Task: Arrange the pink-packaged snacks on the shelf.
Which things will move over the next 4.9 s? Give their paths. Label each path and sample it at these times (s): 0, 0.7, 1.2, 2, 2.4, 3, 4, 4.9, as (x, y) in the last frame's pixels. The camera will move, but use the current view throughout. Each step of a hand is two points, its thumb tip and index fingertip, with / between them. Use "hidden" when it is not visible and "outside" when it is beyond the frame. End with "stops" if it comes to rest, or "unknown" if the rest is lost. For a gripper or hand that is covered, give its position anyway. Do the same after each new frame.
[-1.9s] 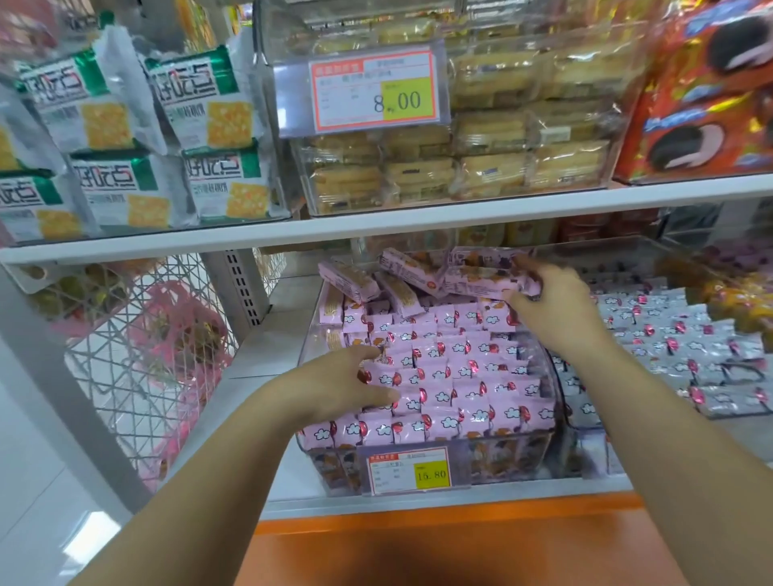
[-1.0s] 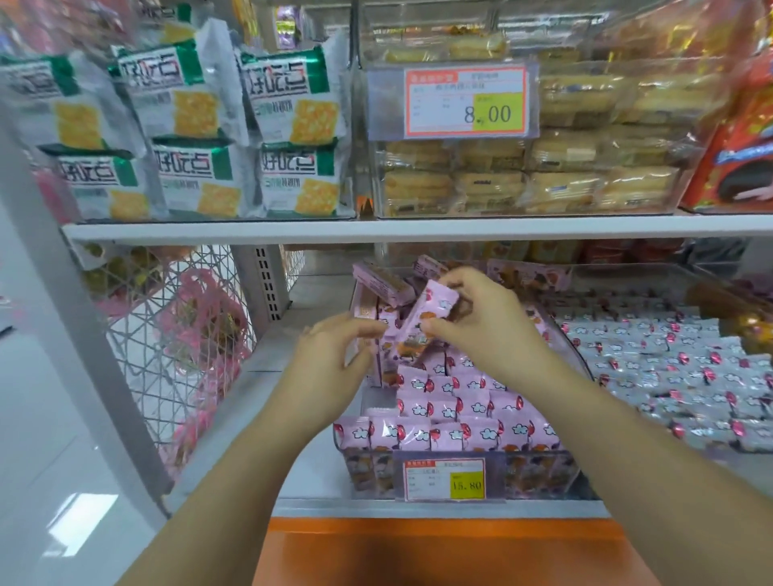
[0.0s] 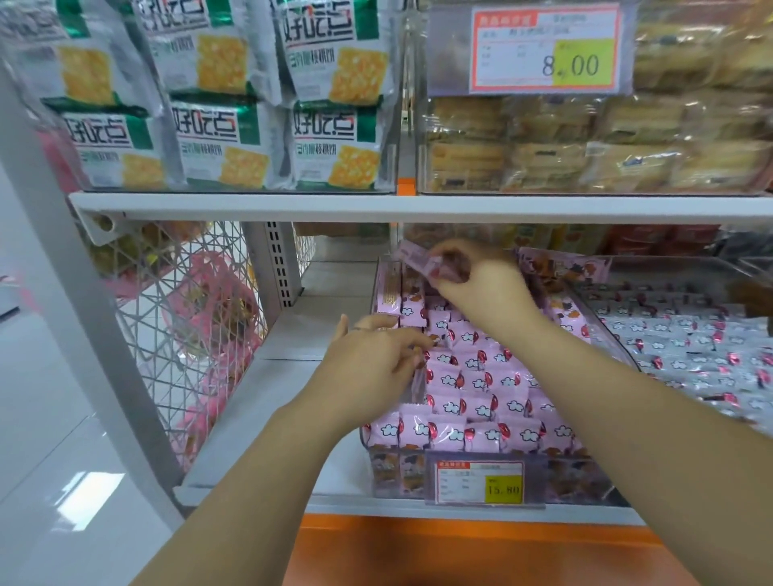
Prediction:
pink snack packet: (428, 262) (446, 304) (438, 341) hidden hidden hidden hidden hidden
pink snack packet: (389, 286) (389, 286) (389, 286) (387, 291) (383, 299) (378, 305) hidden hidden
pink snack packet: (413, 294) (413, 294) (413, 294) (413, 294) (413, 294) (405, 267) (401, 362) (412, 350)
left hand: (418, 344)/(433, 331) (414, 349)/(434, 344) (411, 347)/(432, 343) (347, 324)/(372, 318) (360, 323)/(376, 302) (355, 319)/(369, 288) (413, 367)/(409, 351) (420, 377)/(413, 381)
right hand: (435, 273)/(430, 253) (452, 281)/(447, 258) (467, 303)/(451, 292) (379, 298)/(377, 278) (397, 319)/(391, 291) (413, 276)/(413, 247) (424, 323)/(385, 302) (396, 362)/(411, 346)

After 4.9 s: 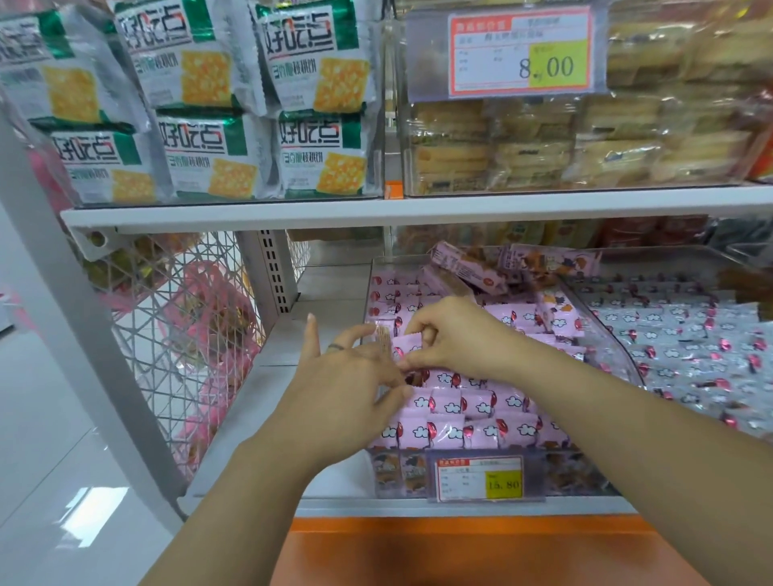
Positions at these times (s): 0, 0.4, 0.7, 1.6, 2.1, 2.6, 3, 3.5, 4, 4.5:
pink snack packet: (444, 284) (444, 284) (444, 285) (405, 350) (416, 342) hidden hidden hidden hidden hidden
pink snack packet: (467, 268) (467, 268) (467, 268) (467, 268) (455, 299) (424, 302) (410, 320) (406, 336) hidden hidden
pink snack packet: (551, 260) (551, 260) (551, 260) (551, 260) (551, 260) (551, 260) (551, 260) (553, 259) (548, 267) (414, 292)
left hand: (416, 377)/(411, 381) (397, 361)/(413, 346) (389, 356)/(414, 344) (379, 340)/(400, 321) (379, 340)/(402, 322) (387, 324)/(391, 298) (360, 330)/(373, 309) (360, 330)/(377, 316) (381, 326)/(394, 312) (350, 332)/(367, 313)
right hand: (393, 363)/(408, 346) (419, 329)/(415, 334) (459, 317)/(444, 301) (400, 354)/(394, 345) (484, 299)/(464, 278) (438, 283)/(431, 285) (406, 317)/(405, 297) (497, 283)/(502, 259) (554, 277)/(563, 261) (420, 292)/(427, 250)

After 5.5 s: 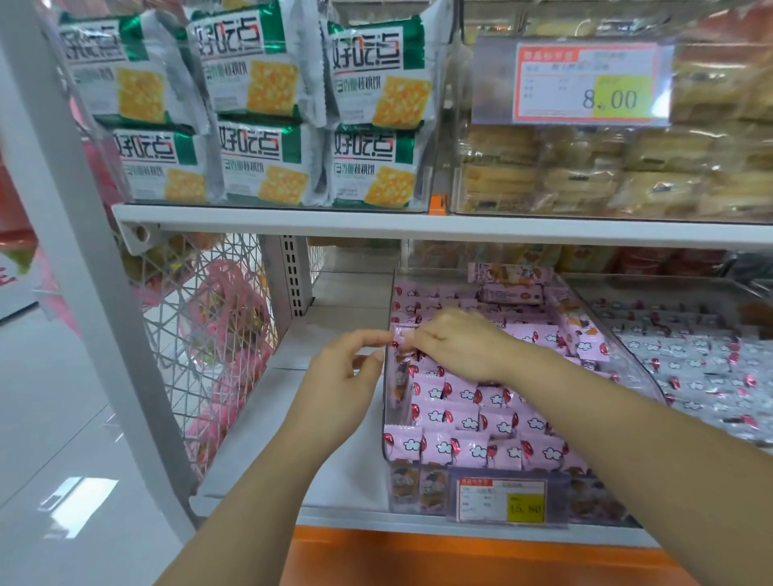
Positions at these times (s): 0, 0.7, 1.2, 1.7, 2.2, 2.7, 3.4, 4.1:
pink snack packet: (581, 330) (574, 329) (560, 310) (443, 301) (441, 317) (403, 327) (410, 342) (401, 364)
left hand: (381, 346)/(401, 335) (396, 344)/(417, 332) (391, 341)/(410, 328) (418, 334)/(419, 292) (441, 344)/(453, 288) (408, 333)/(420, 298) (411, 350)/(410, 326) (375, 351)/(393, 335)
right hand: (405, 330)/(431, 361) (549, 339)/(550, 310) (561, 320)/(549, 292) (436, 309)/(430, 254) (440, 337)/(436, 300) (432, 368)/(427, 362) (443, 344)/(443, 353) (415, 351)/(392, 366)

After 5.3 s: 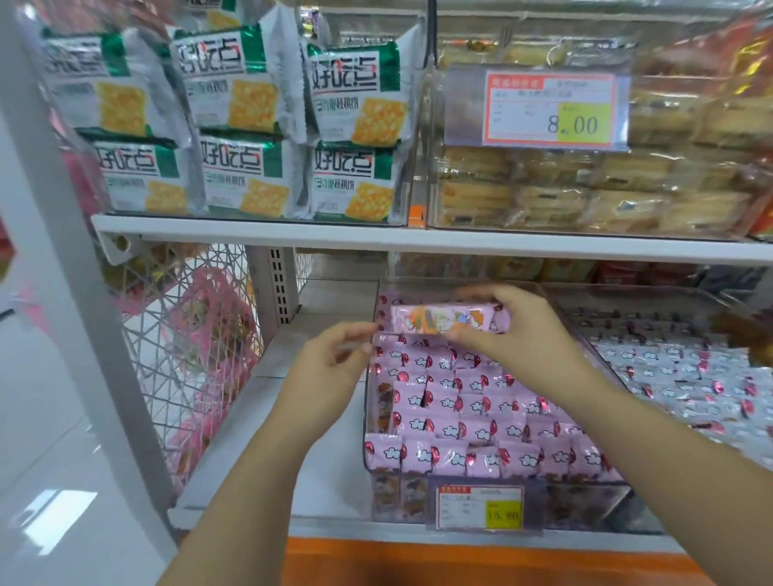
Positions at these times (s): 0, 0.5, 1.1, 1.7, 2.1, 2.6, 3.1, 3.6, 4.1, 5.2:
pink snack packet: (447, 319) (432, 353) (388, 364) (386, 382) hidden hidden hidden hidden hidden hidden
pink snack packet: (497, 304) (497, 304) (497, 304) (489, 301) (484, 299) (420, 369) (391, 385) (379, 415) (381, 434) hidden
left hand: (372, 340)/(385, 324) (365, 362)/(377, 365) (367, 368)/(379, 356) (368, 364)/(382, 352) (369, 356)/(383, 346) (373, 364)/(390, 351) (379, 380)/(386, 359) (376, 391)/(385, 370) (375, 394)/(389, 371) (489, 427)/(486, 380)
right hand: (447, 329)/(452, 291) (435, 352)/(453, 309) (380, 373)/(373, 333) (449, 321)/(437, 305) (487, 308)/(496, 289) (423, 362)/(424, 327) (383, 402)/(370, 361) (379, 416)/(369, 416) (379, 442)/(378, 433) (510, 430)/(490, 397)

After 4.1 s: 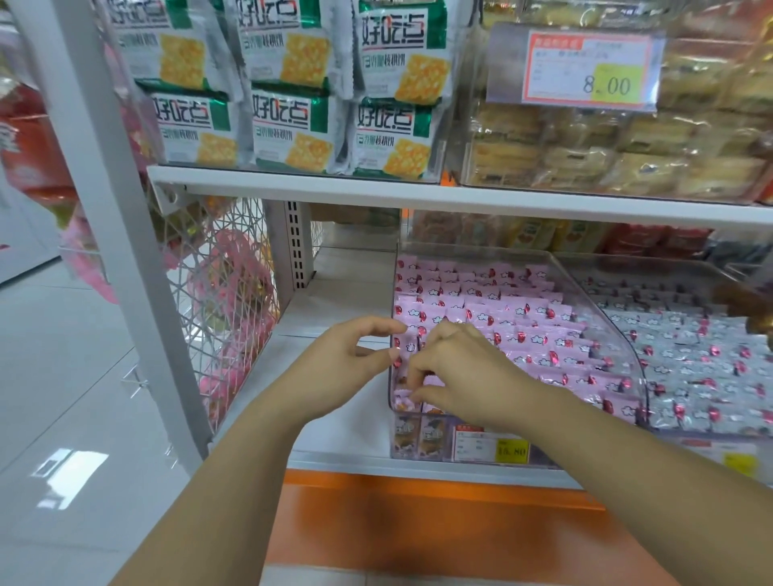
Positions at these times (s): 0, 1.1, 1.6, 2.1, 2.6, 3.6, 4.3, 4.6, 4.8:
left hand: (400, 342)/(412, 323) (501, 376)/(499, 336) (575, 392)/(560, 361) (558, 395)/(559, 379) (528, 430)/(509, 375) (496, 371)/(489, 330) (476, 333)/(478, 328) (463, 334)/(468, 345) (499, 316)/(499, 326)
right hand: (401, 386)/(400, 379) (520, 379)/(502, 352) (608, 393)/(584, 369) (586, 401)/(586, 402) (559, 456)/(533, 366) (532, 371)/(523, 347) (621, 338)/(602, 316) (619, 353)/(605, 321) (613, 354)/(605, 319)

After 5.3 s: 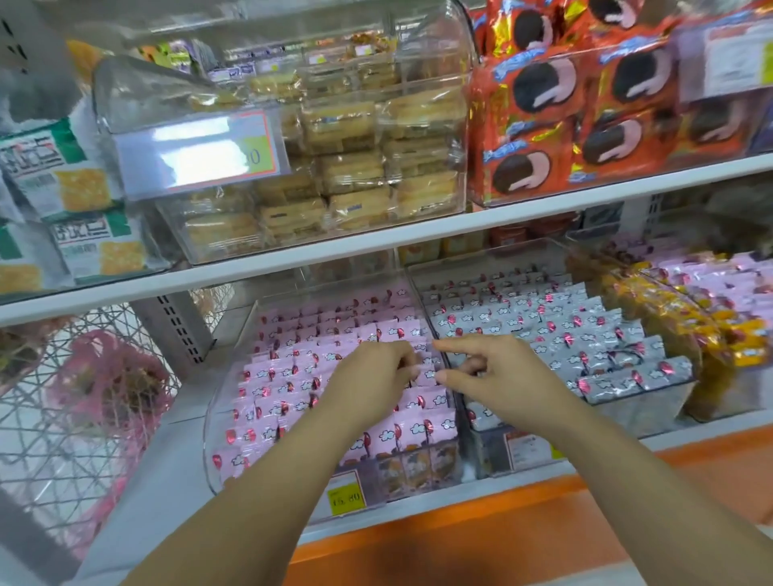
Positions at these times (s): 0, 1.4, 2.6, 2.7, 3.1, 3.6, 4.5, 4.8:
left hand: (416, 363)/(412, 375) (407, 330)/(408, 311) (329, 358)/(313, 327) (326, 359)/(314, 328) (326, 337)/(324, 325) (451, 353)/(447, 315) (596, 377)/(596, 356) (571, 367)/(557, 331)
right hand: (432, 369)/(423, 331) (431, 364)/(423, 337) (330, 355)/(356, 328) (337, 353)/(355, 329) (336, 333)/(352, 326) (511, 373)/(514, 338) (619, 327)/(611, 342) (585, 374)/(560, 340)

